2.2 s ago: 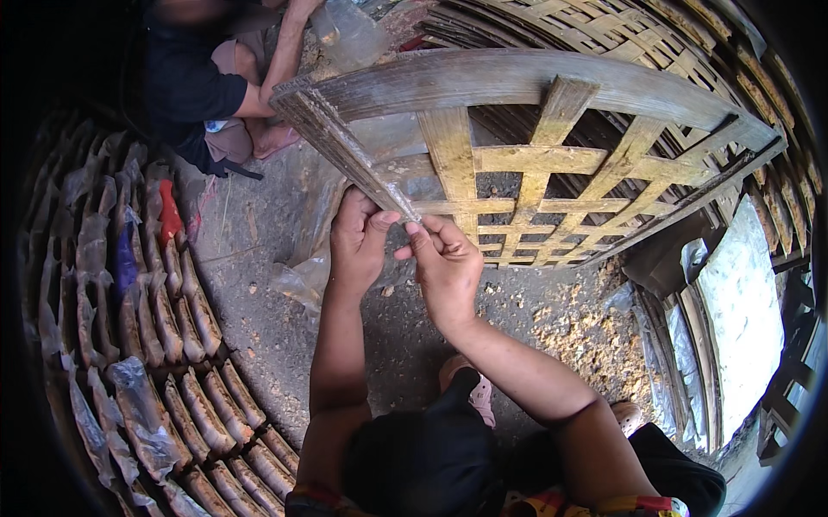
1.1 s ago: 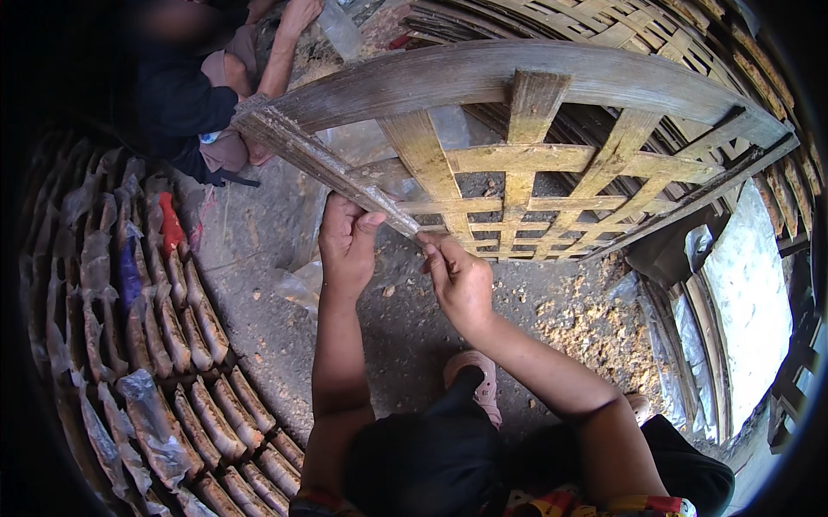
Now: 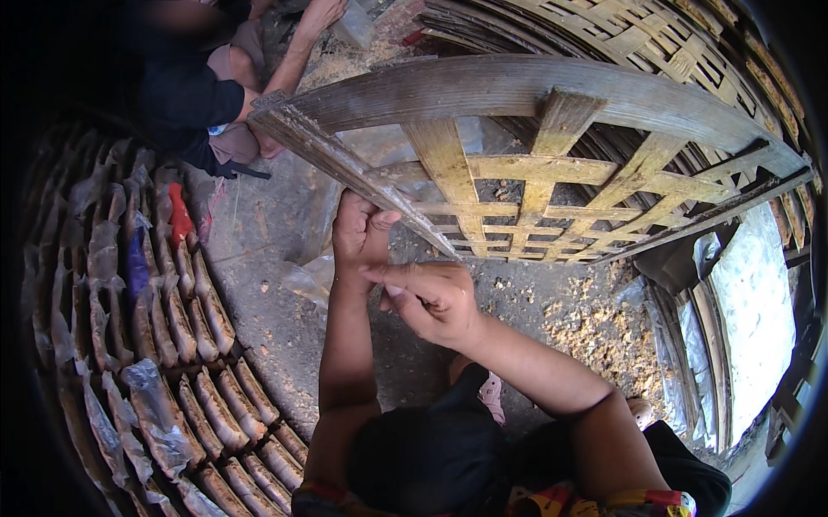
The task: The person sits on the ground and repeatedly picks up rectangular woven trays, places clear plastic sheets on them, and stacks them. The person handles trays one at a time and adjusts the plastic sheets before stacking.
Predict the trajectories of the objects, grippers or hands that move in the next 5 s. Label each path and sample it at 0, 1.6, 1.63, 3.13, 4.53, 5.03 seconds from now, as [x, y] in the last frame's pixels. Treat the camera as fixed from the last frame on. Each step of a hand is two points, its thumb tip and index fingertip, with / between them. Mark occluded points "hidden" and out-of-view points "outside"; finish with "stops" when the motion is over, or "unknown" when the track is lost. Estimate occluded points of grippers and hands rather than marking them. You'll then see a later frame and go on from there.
woven bamboo tray: [533, 191] [506, 152] [506, 154] [504, 157] [499, 163] [520, 174]
left hand: [392, 209]/[383, 186] [273, 111]/[271, 79] [268, 115]/[270, 78] [245, 149]/[272, 105] [236, 169]/[264, 121] [217, 211]/[228, 166]
right hand: [391, 287]/[372, 274] [446, 276]/[431, 231] [448, 284]/[433, 239] [453, 261]/[451, 249] [455, 284]/[437, 260] [638, 203]/[645, 177]

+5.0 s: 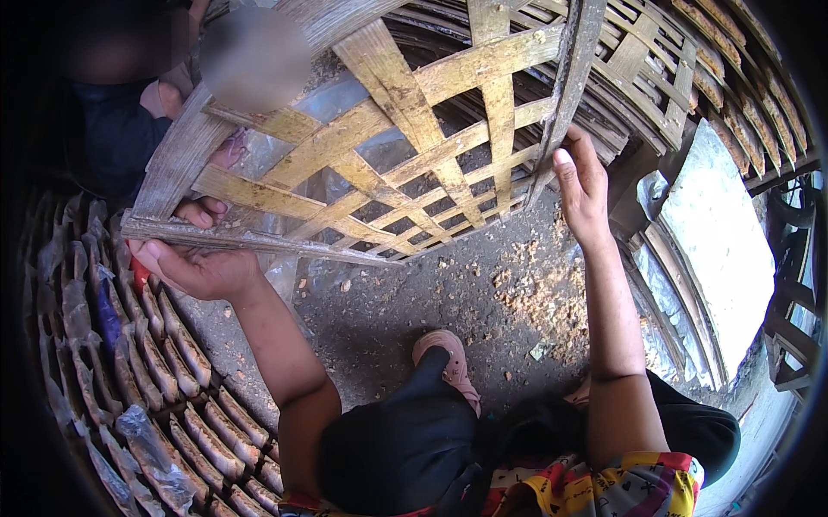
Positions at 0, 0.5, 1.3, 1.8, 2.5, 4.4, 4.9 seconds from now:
woven bamboo tray: [401, 149] [259, 219] hidden [785, 112] [712, 243] [727, 251] [727, 251]
woven bamboo tray: [627, 58] [627, 58] [627, 58] [627, 58] [627, 58] outside hidden
left hand: [146, 247]/[150, 205] [123, 169]/[147, 138] unknown
right hand: [555, 152]/[561, 125] [494, 386]/[502, 350] outside/[694, 515] unknown

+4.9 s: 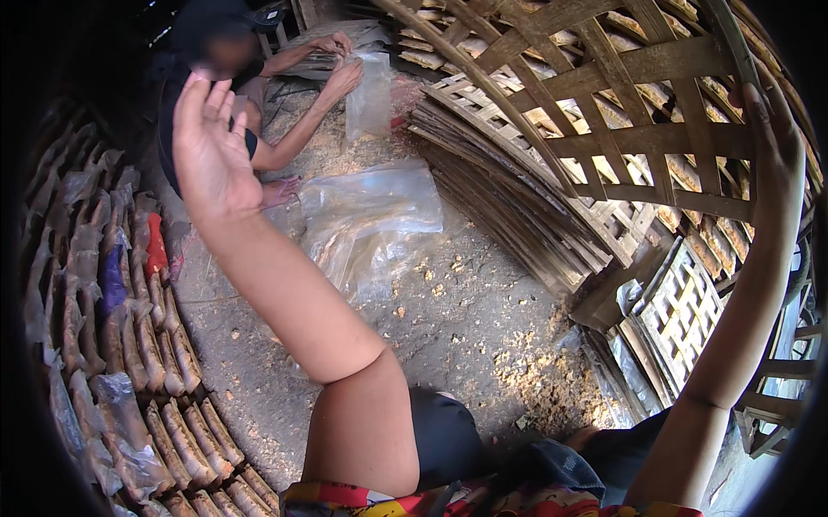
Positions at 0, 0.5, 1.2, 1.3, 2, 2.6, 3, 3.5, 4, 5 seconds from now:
woven bamboo tray: [608, 110] [423, 142] [465, 230] [475, 243] [499, 230] [488, 223] [475, 220] [470, 225] [472, 229] [493, 232]
left hand: [189, 75]/[205, 70] [201, 122]/[216, 119] [297, 157]/[292, 145] [332, 161]/[324, 146] [379, 163]/[364, 124] [380, 184]/[371, 151] [354, 150]/[349, 146] [359, 153]/[352, 150] [354, 157]/[349, 154] [336, 158]/[333, 156]
right hand: [753, 98]/[752, 73] [650, 175]/[638, 138] [553, 300]/[552, 285] [551, 303]/[554, 287] [567, 287]/[572, 289] [572, 277]/[573, 274] [488, 304]/[499, 280] [396, 297]/[381, 251] [385, 300]/[357, 252] [430, 338]/[418, 308]

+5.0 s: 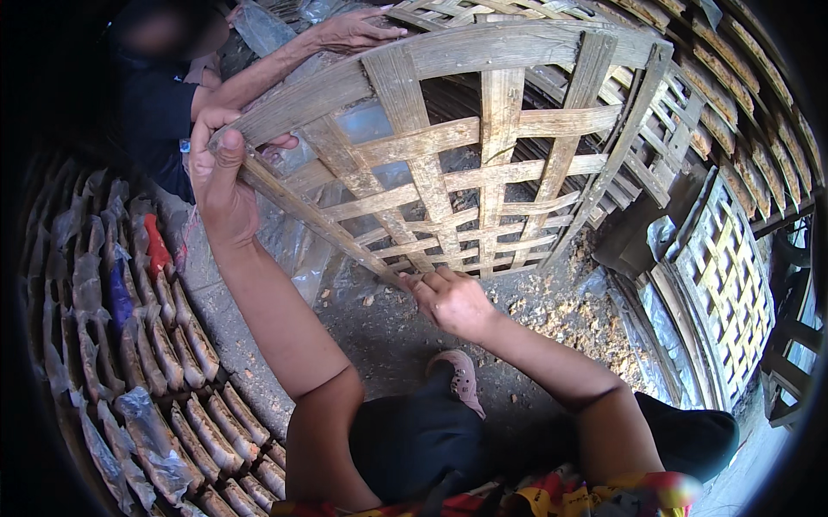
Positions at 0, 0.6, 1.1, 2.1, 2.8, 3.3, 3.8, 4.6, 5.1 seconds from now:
woven bamboo tray: [459, 174] [457, 181] [460, 183] [453, 177] [467, 179] [459, 180] [380, 160] [597, 175] [599, 153]
clear plastic sheet: [362, 136] [362, 136] [362, 136] [362, 136] [362, 136] [362, 136] [362, 136] [362, 136] [344, 154]
left hand: [229, 128]/[241, 123] [201, 142]/[231, 142] [199, 140]/[229, 153] [199, 134]/[233, 139] [208, 128]/[233, 128] [203, 137]/[230, 135] [152, 197]/[170, 190] outside [369, 178]/[362, 158]
right hand: [424, 300]/[404, 267] [604, 187]/[610, 172] [589, 220]/[594, 200] [572, 221]/[576, 208] [546, 256]/[561, 244] [404, 300]/[375, 266] [546, 254]/[551, 230] [622, 288]/[624, 276] [619, 282]/[610, 281]

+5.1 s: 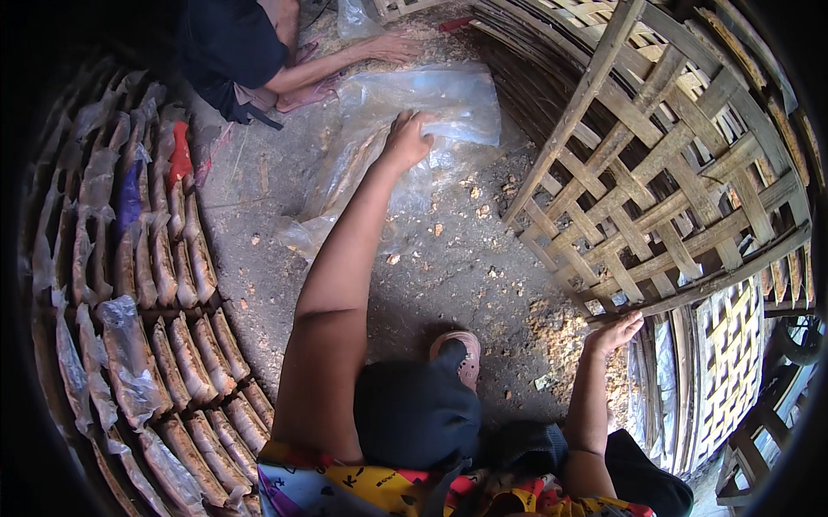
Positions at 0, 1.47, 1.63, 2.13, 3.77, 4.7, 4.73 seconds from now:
woven bamboo tray: [660, 187] [671, 172] stops
clear plastic sheet: [420, 103] [446, 59] [435, 80] [448, 234] [656, 338] [656, 312] [659, 313]
left hand: [437, 135]/[436, 114] [366, 61]/[374, 50] [332, 64]/[344, 53] [416, 129]/[440, 101] [693, 312]/[683, 309] [704, 268]/[694, 267] [702, 268]/[693, 268]
right hand: [640, 314]/[632, 310] [661, 355]/[689, 336] [646, 326]/[686, 299] [553, 223]/[567, 159] [673, 382]/[671, 367] [672, 378]/[670, 363] [676, 373]/[671, 361]

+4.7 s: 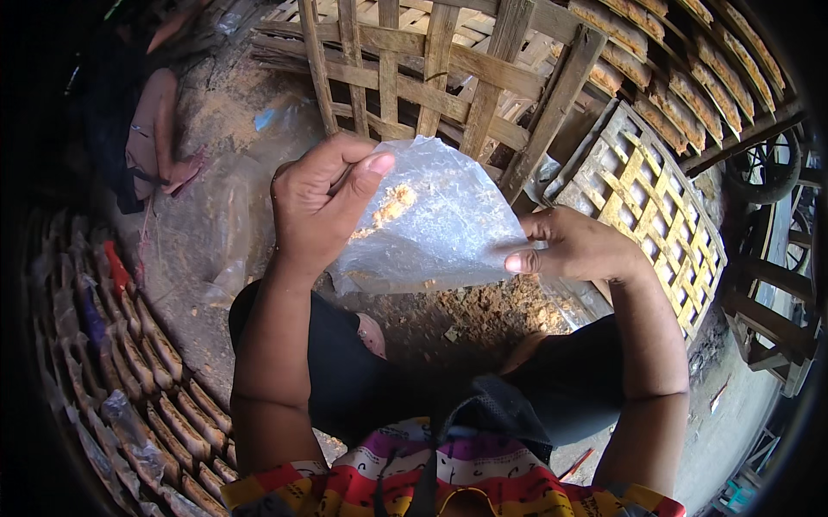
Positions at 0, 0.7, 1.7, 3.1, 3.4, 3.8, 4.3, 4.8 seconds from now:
clear plastic sheet: [433, 220] [411, 218] [482, 238] [453, 186] [435, 152] [402, 132] [335, 121] [318, 122]
left hand: [387, 159]/[381, 165] [295, 135]/[296, 134] [474, 185]/[456, 164] [517, 80]/[483, 51] [473, 39]/[441, 15] [391, 2]/outside outside outside
right hand: [506, 270]/[515, 259] [512, 262]/[523, 253] [522, 194]/[510, 129] [507, 197]/[508, 157] [480, 216]/[493, 191] [474, 222]/[481, 194] [465, 241]/[478, 224] [455, 254]/[471, 237]

